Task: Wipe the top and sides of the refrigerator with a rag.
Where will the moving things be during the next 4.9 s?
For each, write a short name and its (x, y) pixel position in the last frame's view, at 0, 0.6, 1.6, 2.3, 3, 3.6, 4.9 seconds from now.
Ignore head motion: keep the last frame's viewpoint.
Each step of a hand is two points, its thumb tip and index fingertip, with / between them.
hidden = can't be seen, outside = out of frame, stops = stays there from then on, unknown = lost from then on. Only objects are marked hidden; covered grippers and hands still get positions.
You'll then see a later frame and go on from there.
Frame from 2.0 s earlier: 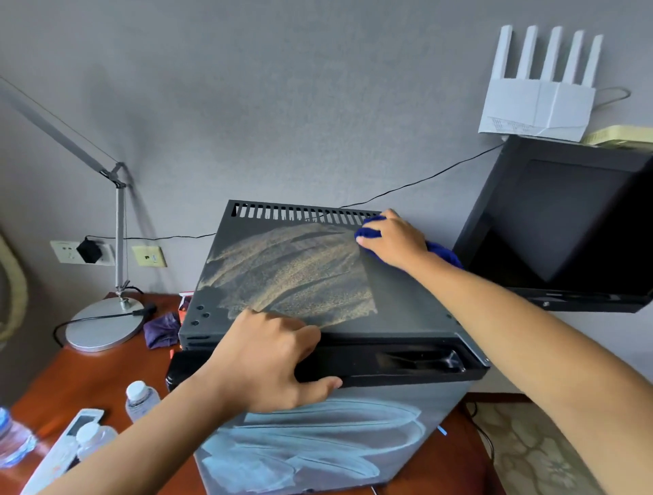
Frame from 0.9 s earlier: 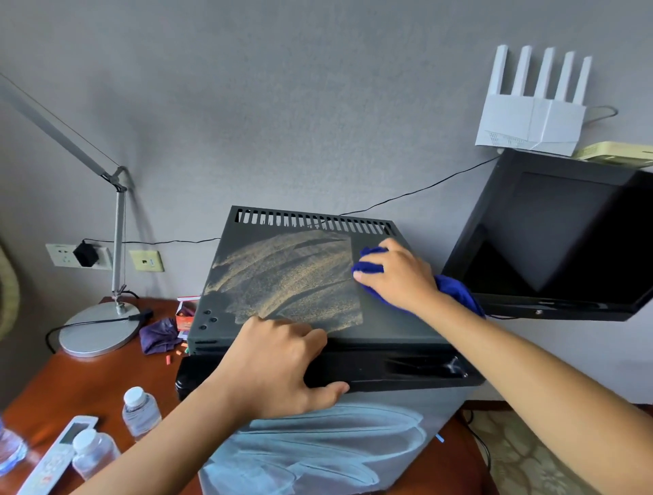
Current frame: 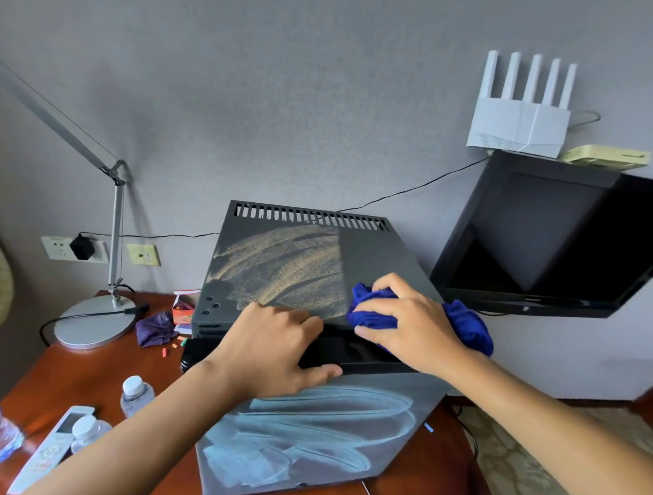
blue rag: (418, 319) (365, 221) (371, 243) (386, 303) (346, 219) (376, 317) (343, 306)
left hand: (337, 367)/(293, 345) (330, 364)/(278, 342) (311, 356)/(241, 345) (314, 358)/(242, 343) (312, 357)/(242, 345) (305, 347)/(238, 347) (261, 332)/(230, 342)
right hand: (356, 328)/(357, 315) (330, 217)/(341, 220) (324, 235)/(334, 232) (323, 310)/(329, 297) (309, 214)/(319, 213) (311, 331)/(317, 318) (276, 324)/(286, 312)

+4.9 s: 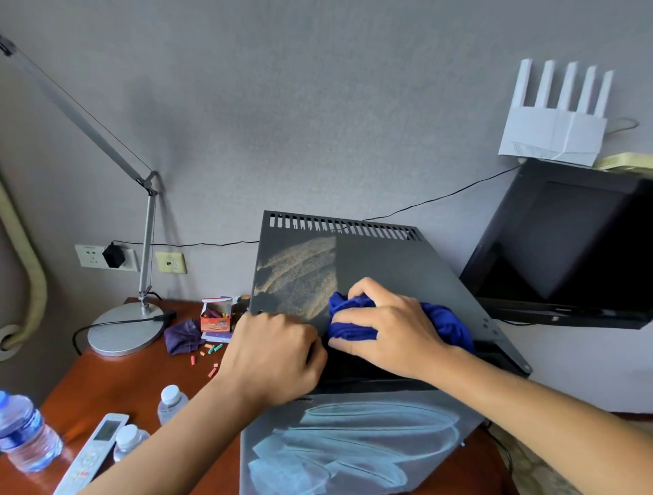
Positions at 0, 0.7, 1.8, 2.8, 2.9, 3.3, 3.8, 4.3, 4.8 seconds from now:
blue rag: (396, 322) (366, 228) (353, 222) (317, 223) (308, 215) (306, 256) (314, 253) (389, 227) (434, 264)
left hand: (313, 347)/(286, 357) (312, 346)/(283, 353) (307, 337)/(279, 345) (302, 292)/(262, 245) (299, 291)/(254, 242) (276, 282)/(226, 240) (310, 296)/(281, 247) (324, 313)/(304, 275) (326, 318)/(305, 280)
right hand: (331, 340)/(336, 327) (322, 227)/(322, 223) (304, 221)/(309, 217) (259, 226)/(264, 210) (259, 216)/(266, 204) (253, 282)/(238, 258) (262, 272)/(251, 244) (348, 219)/(353, 207) (422, 266)/(420, 250)

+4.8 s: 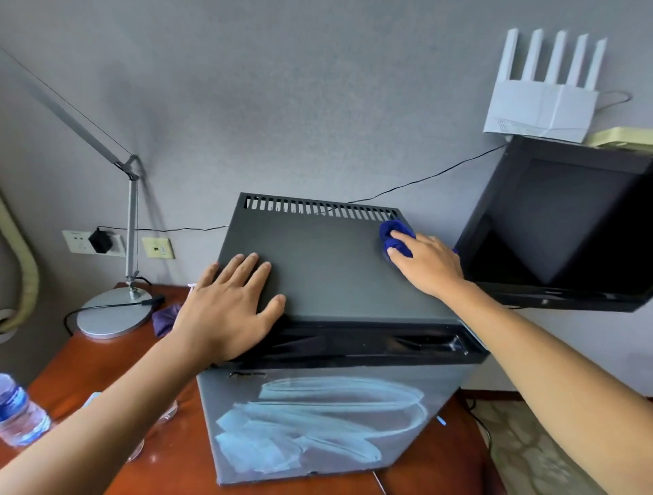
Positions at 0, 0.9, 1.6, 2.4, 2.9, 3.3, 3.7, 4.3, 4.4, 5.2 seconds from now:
blue rag: (406, 243) (479, 334) (283, 356) (615, 475) (526, 367) (499, 335) (465, 284) (417, 270) (431, 289) (413, 258)
left hand: (282, 294)/(269, 259) (253, 267)/(266, 267) (219, 258)/(264, 268) (349, 321)/(333, 284) (450, 307)/(421, 269) (462, 282)/(433, 252) (448, 270)/(432, 238) (441, 265)/(424, 235) (440, 263)/(423, 235) (434, 251)/(422, 234)
right hand: (393, 245)/(394, 229) (458, 373)/(443, 328) (222, 366)/(219, 325) outside/(633, 409) (562, 322)/(512, 319) (503, 296)/(484, 285) (454, 264)/(459, 248) (410, 256)/(412, 239) (422, 278)/(425, 258) (410, 228)/(408, 220)

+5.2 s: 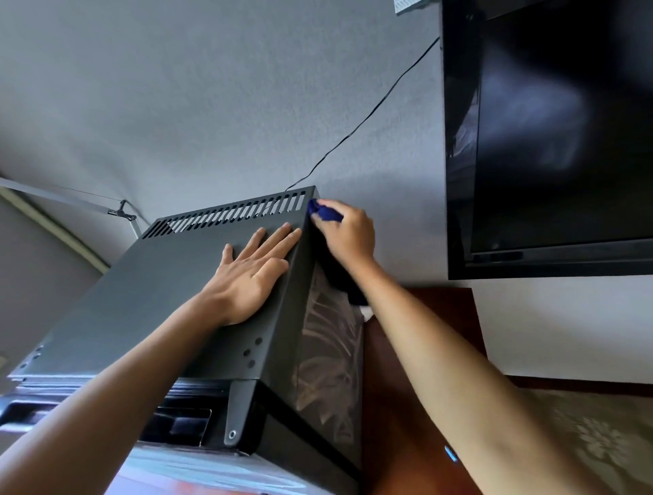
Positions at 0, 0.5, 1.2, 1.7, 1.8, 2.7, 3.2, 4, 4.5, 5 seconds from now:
blue rag: (332, 252) (306, 428) (338, 248) (308, 417) (319, 388) (313, 435) (340, 254) (335, 340) (341, 301) (333, 374)
left hand: (278, 258)/(300, 227) (276, 261)/(300, 229) (278, 262)/(301, 227) (283, 263)/(301, 227) (283, 263)/(301, 227) (282, 262)/(301, 227) (287, 264)/(303, 225) stops
right hand: (311, 214)/(317, 201) (286, 424)/(284, 390) (321, 217)/(324, 207) (292, 406)/(292, 372) (298, 349)/(298, 320) (297, 438)/(296, 404) (331, 232)/(329, 222) (319, 307)/(321, 284) (326, 276)/(328, 260) (317, 345)/(319, 318)

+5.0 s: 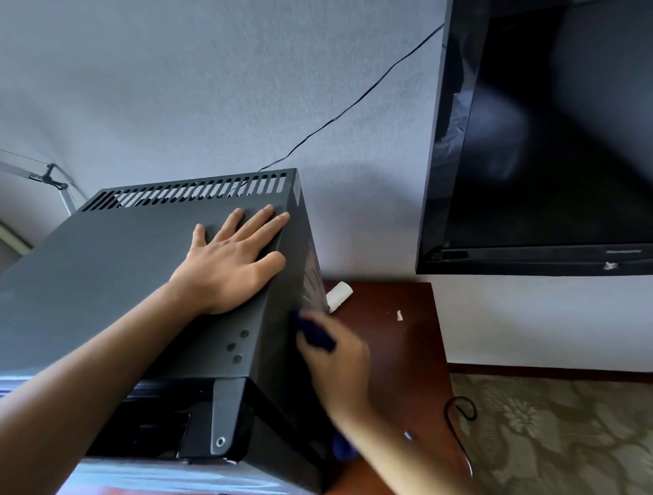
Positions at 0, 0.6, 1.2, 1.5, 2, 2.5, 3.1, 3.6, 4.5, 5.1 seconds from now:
blue rag: (315, 367) (318, 314) (321, 282) (322, 272) (305, 462) (296, 408) outside (310, 415) (312, 391) (337, 461)
right hand: (299, 338)/(301, 309) (306, 300)/(307, 281) (310, 256)/(310, 241) (310, 245)/(310, 233) (288, 431)/(292, 405) (277, 391)/(288, 361) (323, 438)/(319, 432) (294, 435)/(312, 369) (304, 362)/(312, 371) (327, 397)/(335, 412)

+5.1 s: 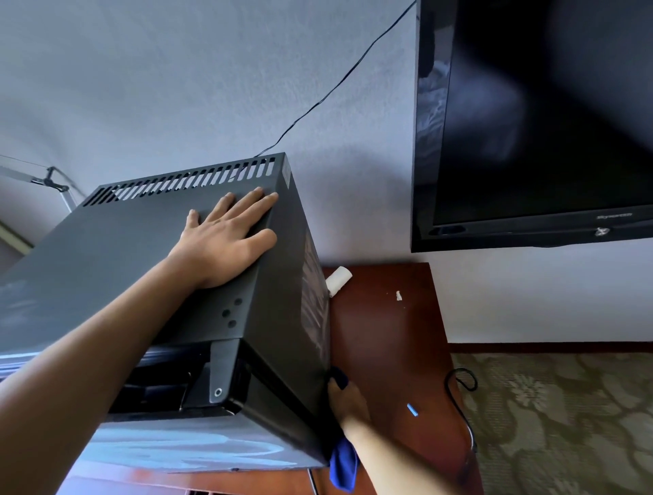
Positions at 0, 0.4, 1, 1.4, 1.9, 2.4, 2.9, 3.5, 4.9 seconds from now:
blue rag: (342, 434) (310, 314) (338, 444) (300, 322) (312, 235) (303, 324) (325, 293) (321, 305) (294, 217)
left hand: (269, 231)/(277, 192) (270, 232)/(278, 192) (269, 230)/(277, 191) (269, 231)/(277, 191) (268, 227)/(276, 184) (270, 228)/(277, 188) (274, 233)/(289, 193) (273, 230)/(289, 189) (279, 218)/(288, 181)
right hand: (329, 374)/(339, 389) (300, 294)/(308, 299) (328, 400)/(337, 404) (285, 332)/(297, 303) (301, 194)/(300, 200) (287, 344)/(303, 310) (318, 284)/(317, 269) (313, 303)/(323, 289) (277, 230)/(288, 196)

